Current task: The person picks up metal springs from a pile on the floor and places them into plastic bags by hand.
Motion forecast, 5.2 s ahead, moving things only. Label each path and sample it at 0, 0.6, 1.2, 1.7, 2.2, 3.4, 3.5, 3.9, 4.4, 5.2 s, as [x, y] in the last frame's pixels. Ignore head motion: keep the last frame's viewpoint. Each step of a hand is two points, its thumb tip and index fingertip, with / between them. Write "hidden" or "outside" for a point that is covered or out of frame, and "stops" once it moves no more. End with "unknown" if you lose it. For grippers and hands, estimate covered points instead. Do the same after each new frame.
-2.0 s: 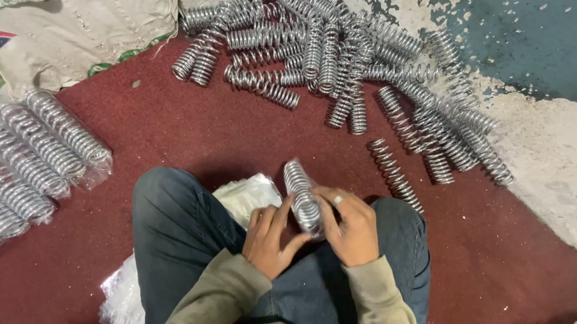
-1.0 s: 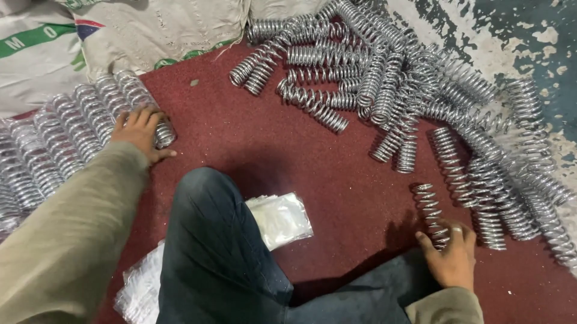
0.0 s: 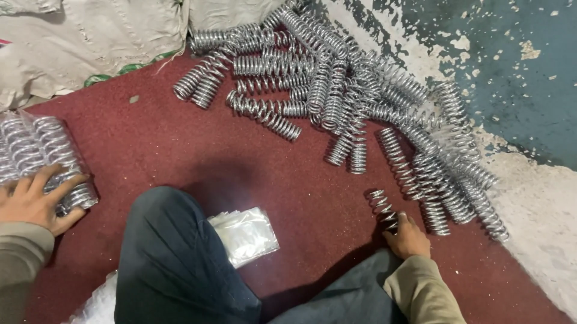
silver coil spring: [385, 213] [324, 205] [321, 226] [321, 226] [321, 226] [312, 218] [314, 220] [316, 225] [332, 264] [237, 185]
clear plastic bag: hidden [240, 224] [312, 288] outside outside [286, 228] [334, 208] [324, 216] [337, 263] [239, 186]
left hand: [82, 211]/[81, 177] [239, 210]/[228, 198] [303, 231]/[307, 223] [312, 284]/[318, 287] [299, 271]/[299, 300] [299, 212]/[296, 220] [297, 213]/[289, 218] [309, 243]/[303, 211] [322, 273]/[312, 232] [247, 196]/[248, 176]
right hand: [383, 234]/[399, 218] [303, 217]/[313, 191] [329, 228]/[331, 225] [353, 259]/[350, 272] [315, 279]/[322, 288] [313, 212]/[309, 216] [315, 218]/[312, 219] [318, 238]/[314, 225] [331, 243]/[325, 237] [322, 280]/[323, 265]

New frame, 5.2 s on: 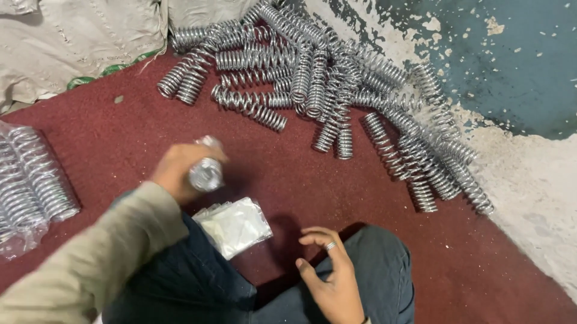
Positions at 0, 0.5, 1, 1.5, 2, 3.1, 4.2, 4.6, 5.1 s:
silver coil spring: [206, 168] [36, 154] [50, 152] stops
silver coil spring: [332, 124] [332, 124] [303, 170] [275, 224] [285, 236] [285, 236] [282, 199] [267, 279] [279, 308]
clear plastic bag: [206, 168] [36, 153] [50, 152] stops
clear plastic bag: hidden hidden [235, 224] [227, 196] [252, 307] [282, 286] [282, 194] [268, 279] [280, 306]
left hand: [225, 183]/[225, 163] [80, 192]/[60, 168] [228, 214]/[220, 193] [209, 182]/[213, 176] [236, 249]/[246, 247] [275, 231]/[275, 251] [287, 232]/[275, 215] [293, 291]/[274, 236] [309, 290]/[296, 271]
right hand: [299, 258]/[299, 243] [316, 161]/[336, 156] [306, 195]/[295, 185] [255, 237]/[264, 219] [292, 257]/[279, 245] [306, 233]/[304, 238] [267, 257]/[285, 214] [280, 253]/[276, 254] [292, 279]/[296, 282]

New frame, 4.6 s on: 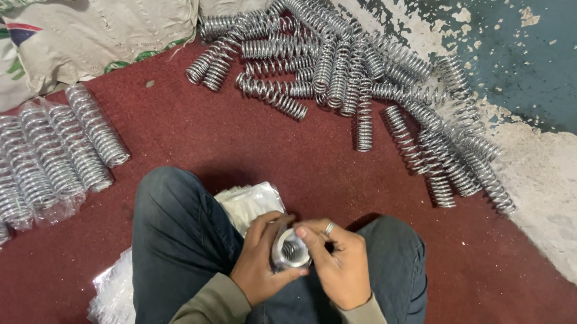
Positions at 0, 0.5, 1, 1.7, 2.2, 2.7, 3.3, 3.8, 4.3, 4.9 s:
silver coil spring: [291, 248] [308, 265] [301, 246] [146, 108] [102, 129] [137, 116] stops
silver coil spring: [364, 116] [364, 116] [364, 116] [364, 116] [362, 133] [350, 146] [299, 206] [301, 210] [301, 210] [307, 212]
clear plastic bag: [291, 248] [308, 265] [301, 247] [145, 107] [102, 129] [137, 116] stops
clear plastic bag: hidden hidden hidden hidden hidden [245, 216] [250, 191] [284, 233] [297, 293] [304, 238]
left hand: [308, 272]/[292, 218] [326, 269]/[315, 250] [316, 247]/[315, 245] [153, 149]/[175, 127] [130, 176]/[112, 151] [190, 163]/[178, 164] [232, 177]/[228, 176] [274, 204]/[282, 189] [284, 237]/[288, 267] [286, 200]/[282, 206]
right hand: [300, 231]/[296, 232] [312, 254]/[315, 258] [300, 260]/[307, 260] [322, 241]/[325, 226] [353, 163]/[386, 152] [323, 167]/[361, 172] [280, 220]/[286, 193] [298, 199]/[299, 195] [317, 249]/[318, 259] [311, 205]/[309, 206]

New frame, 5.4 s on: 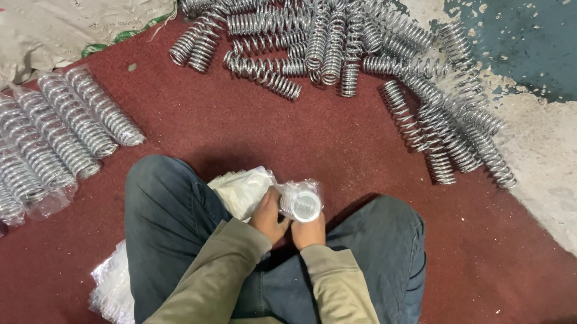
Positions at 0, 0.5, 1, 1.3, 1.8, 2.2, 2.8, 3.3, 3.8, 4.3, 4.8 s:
silver coil spring: [301, 203] [302, 200] [310, 235] [182, 93] [105, 92] [123, 90] stops
silver coil spring: [404, 116] [404, 116] [404, 116] [404, 116] [398, 117] [354, 135] [298, 189] [298, 189] [298, 189] [297, 200] [296, 168]
clear plastic bag: [300, 199] [302, 199] [310, 235] [183, 91] [106, 92] [123, 90] stops
clear plastic bag: hidden hidden hidden hidden [233, 207] [247, 192] [282, 172] [297, 281] [307, 242] [288, 186] [296, 165]
left hand: [290, 216]/[285, 192] [310, 236]/[296, 192] [326, 250]/[323, 222] [195, 143]/[205, 121] [133, 146]/[113, 119] [248, 186]/[232, 169] [276, 153]/[272, 142] [294, 247]/[299, 246] [291, 178]/[292, 186] [272, 194]/[271, 197] [296, 206]/[284, 197]
right hand: [297, 211]/[305, 187] [315, 198]/[309, 193] [320, 233]/[307, 196] [342, 216]/[343, 203] [402, 171]/[407, 146] [328, 129]/[359, 136] [274, 194]/[315, 150] [318, 235]/[321, 243] [315, 178]/[315, 183] [300, 201]/[301, 197] [281, 234]/[298, 188]

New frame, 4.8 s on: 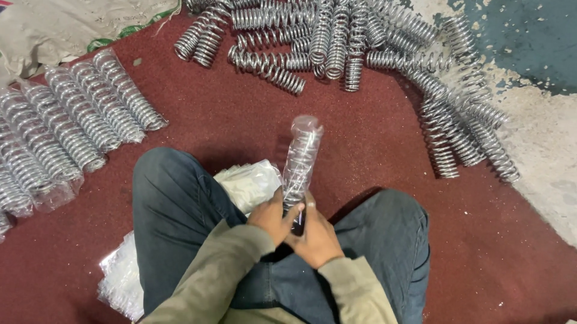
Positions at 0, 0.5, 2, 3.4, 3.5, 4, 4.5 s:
silver coil spring: [300, 167] [296, 192] [138, 91] stops
silver coil spring: [438, 140] [438, 140] [429, 144] [298, 200] [298, 200] [298, 200] [314, 200]
clear plastic bag: [300, 164] [296, 195] [138, 91] stops
clear plastic bag: hidden hidden [237, 195] [279, 214] [269, 264] [323, 279] [343, 250]
left hand: [300, 205]/[287, 195] [309, 199]/[315, 192] [213, 142]/[200, 145] [273, 187]/[279, 181] [246, 215]/[262, 238] [302, 267]/[314, 267] [306, 182]/[313, 186]
right hand: [284, 232]/[302, 186] [286, 210]/[289, 212] [411, 160]/[461, 138] [307, 175]/[303, 173] [312, 204]/[310, 209] [345, 240]/[338, 260] [335, 185]/[327, 188]

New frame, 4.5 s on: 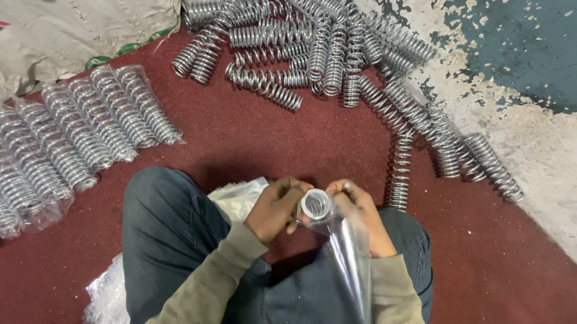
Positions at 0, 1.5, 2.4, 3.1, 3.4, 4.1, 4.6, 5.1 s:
silver coil spring: [313, 206] [311, 244] [151, 88] [154, 94] stops
silver coil spring: [400, 173] [400, 173] [403, 180] [373, 174] [297, 203] [308, 210] stops
clear plastic bag: [343, 257] [314, 245] [151, 88] [154, 94] stops
clear plastic bag: hidden hidden [247, 220] [236, 207] [228, 186] [297, 291] [312, 253] [298, 204]
left hand: [305, 189]/[312, 193] [335, 240]/[326, 243] [188, 135]/[184, 120] [224, 195]/[216, 188] [212, 174]/[210, 167] [300, 266]/[298, 258] [303, 202]/[303, 208] [277, 206]/[277, 196]
right hand: [334, 192]/[326, 196] [311, 250]/[317, 249] [391, 189]/[424, 184] [361, 172]/[362, 170] [280, 218]/[285, 192] [322, 252]/[324, 256] [331, 204]/[327, 207] [305, 212]/[310, 194]

